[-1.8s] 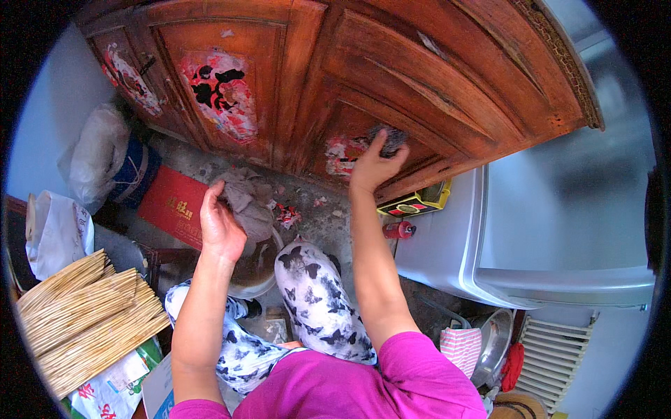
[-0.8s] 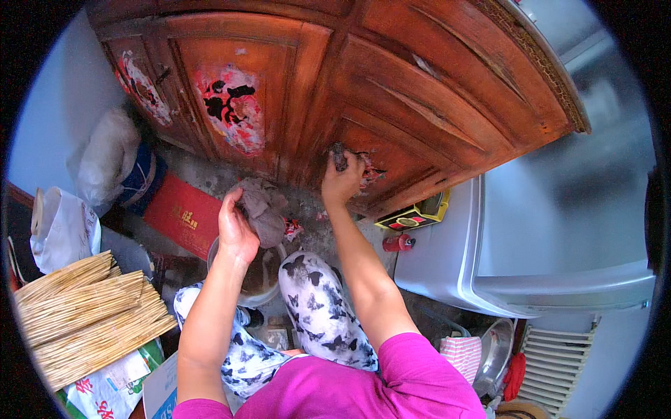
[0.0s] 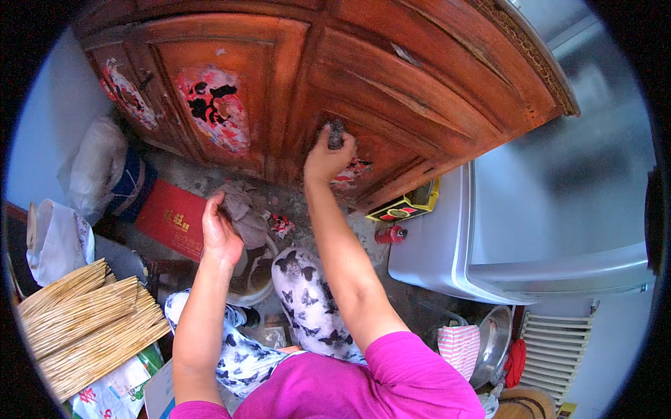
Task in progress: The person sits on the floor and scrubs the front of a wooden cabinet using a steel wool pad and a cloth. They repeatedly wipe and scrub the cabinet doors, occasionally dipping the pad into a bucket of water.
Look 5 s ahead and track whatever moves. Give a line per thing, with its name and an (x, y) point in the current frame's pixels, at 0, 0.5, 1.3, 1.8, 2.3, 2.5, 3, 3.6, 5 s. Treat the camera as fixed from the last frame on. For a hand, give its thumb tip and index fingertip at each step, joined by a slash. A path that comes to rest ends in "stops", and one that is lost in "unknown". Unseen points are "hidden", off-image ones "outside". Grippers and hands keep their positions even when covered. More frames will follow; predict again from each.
steel wool scouring pad: (335, 134) (339, 136) (394, 158) (388, 155) (329, 157) (331, 144) (336, 140) (327, 154) (335, 142)
right hand: (329, 129)/(342, 136) (336, 129)/(350, 135) (385, 146)/(393, 153) (373, 155)/(385, 155) (339, 162)/(334, 149) (340, 155)/(332, 138) (336, 153)/(332, 138) (325, 161)/(327, 145) (327, 146)/(337, 135)

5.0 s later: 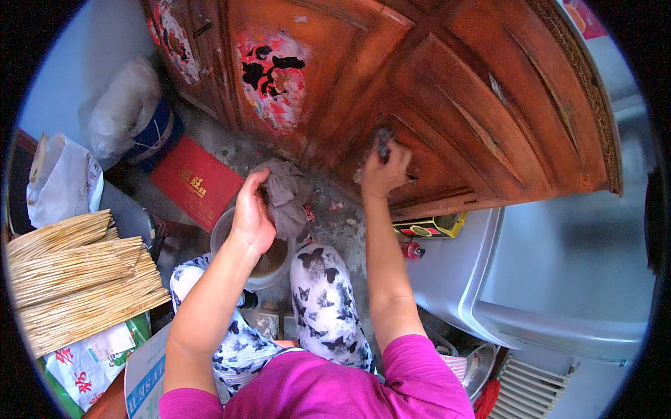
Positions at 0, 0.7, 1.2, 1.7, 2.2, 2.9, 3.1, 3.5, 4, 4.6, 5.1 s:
steel wool scouring pad: (383, 145) (350, 127) (382, 117) (374, 133) (385, 120) (368, 133) (389, 108) (391, 103) (379, 112) (433, 153) (390, 113)
left hand: (263, 168)/(281, 166) (255, 166)/(273, 163) stops
right hand: (373, 146)/(387, 138) (348, 138)/(361, 123) (369, 126)/(386, 117) (368, 131)/(383, 129) (371, 126)/(386, 120) (361, 136)/(375, 128) (376, 112)/(391, 107) (378, 114)/(391, 106) (385, 128)/(389, 107) (430, 159)/(443, 149) (394, 126)/(401, 108)

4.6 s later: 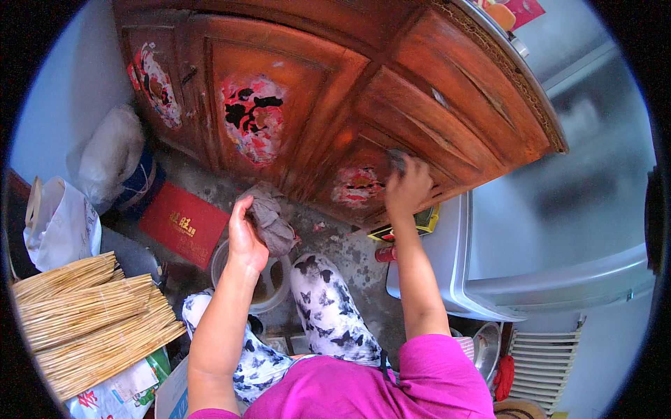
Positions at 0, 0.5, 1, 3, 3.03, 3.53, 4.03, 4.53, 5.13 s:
steel wool scouring pad: (396, 160) (354, 134) (305, 170) (380, 194) (381, 193) (384, 187) (386, 186) (389, 187) (383, 185)
grey-brown cleaning cloth: (269, 219) (269, 217) (267, 218) (285, 179) (285, 180) (320, 124) (286, 191) (300, 181) (305, 143)
left hand: (247, 195)/(263, 193) (247, 194)/(261, 192) (246, 195)/(260, 193) (296, 192)/(292, 172) (295, 197)/(291, 177) (313, 133)/(314, 105) (286, 198)/(283, 180) (304, 204)/(308, 183) (298, 158)/(315, 135)
right hand: (395, 166)/(404, 156) (359, 144)/(363, 128) (321, 173)/(311, 161) (374, 194)/(383, 189) (374, 193)/(383, 188) (384, 184)/(387, 181) (385, 183)/(388, 180) (387, 183)/(390, 181) (383, 181)/(384, 179)

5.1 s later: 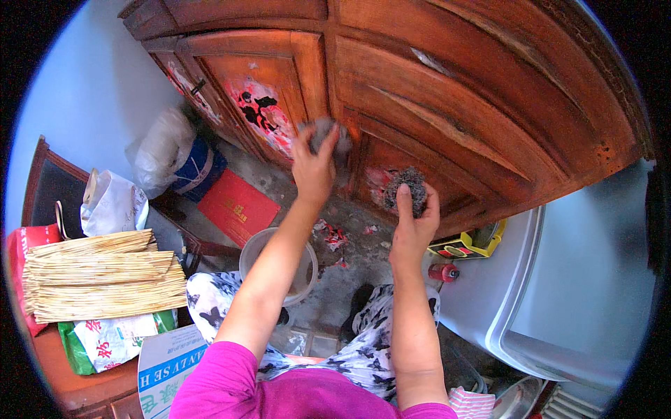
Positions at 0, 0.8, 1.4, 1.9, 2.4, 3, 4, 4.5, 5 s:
steel wool scouring pad: (407, 191) (402, 190) (359, 183) (350, 155) (354, 158) (356, 169) (353, 159) (348, 161) (336, 165)
grey-brown cleaning cloth: (327, 138) (336, 193) (299, 191) (251, 201) (240, 202) (244, 190) (255, 198) (248, 193) (257, 191)
left hand: (322, 155)/(336, 129) (334, 198)/(334, 183) (277, 157)/(282, 157) (230, 177)/(237, 174) (219, 180)/(228, 177) (235, 190)/(236, 174) (244, 195)/(246, 178) (225, 189)/(245, 176) (236, 187)/(256, 176)
right hand: (404, 186)/(412, 183) (397, 185)/(405, 181) (354, 177)/(367, 173) (346, 159)/(356, 147) (348, 163)/(357, 153) (347, 167)/(363, 161) (361, 147)/(357, 151) (357, 154)/(353, 158) (340, 155)/(344, 161)

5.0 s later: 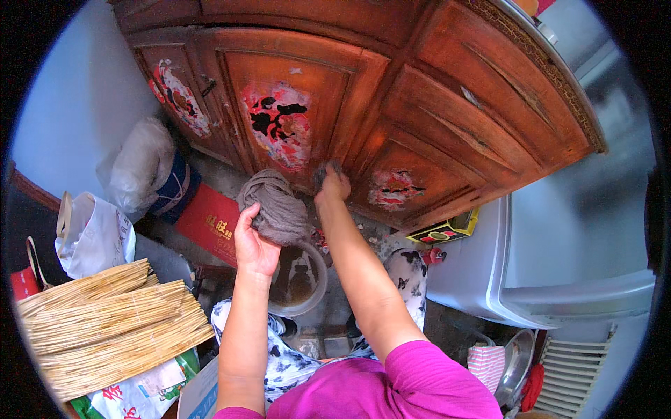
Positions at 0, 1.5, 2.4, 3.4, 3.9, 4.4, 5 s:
steel wool scouring pad: (325, 173) (414, 192) (415, 195) (411, 194) (457, 199) (469, 204) (474, 206)
grey-brown cleaning cloth: (275, 206) (333, 186) (339, 182) (299, 160) (403, 164) (424, 183) (424, 175)
left hand: (254, 204)/(270, 190) (325, 203)/(323, 183) (336, 198)/(339, 175) (321, 165)/(304, 150) (392, 184)/(405, 163) (424, 200)/(425, 180) (422, 202)/(440, 188)
right hand: (329, 163)/(331, 168) (424, 184)/(420, 180) (425, 187)/(421, 186) (425, 184)/(418, 185) (469, 194)/(466, 193) (484, 201)/(475, 197) (488, 204)/(482, 198)

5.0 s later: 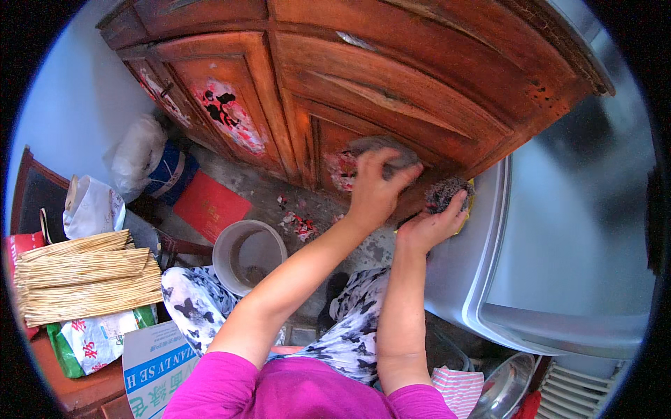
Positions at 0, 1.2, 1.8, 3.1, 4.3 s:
steel wool scouring pad: (447, 195) (379, 187) (378, 189) (355, 199) (366, 204)
grey-brown cleaning cloth: (385, 155) (244, 200) (234, 203) hidden (239, 203)
left hand: (385, 187)/(405, 171) (226, 186)/(244, 180) (217, 190)/(235, 183) unknown
right hand: (464, 192)/(462, 186) (379, 180)/(385, 184) (373, 183)/(382, 187) (361, 197)/(362, 197) (374, 200)/(374, 198)

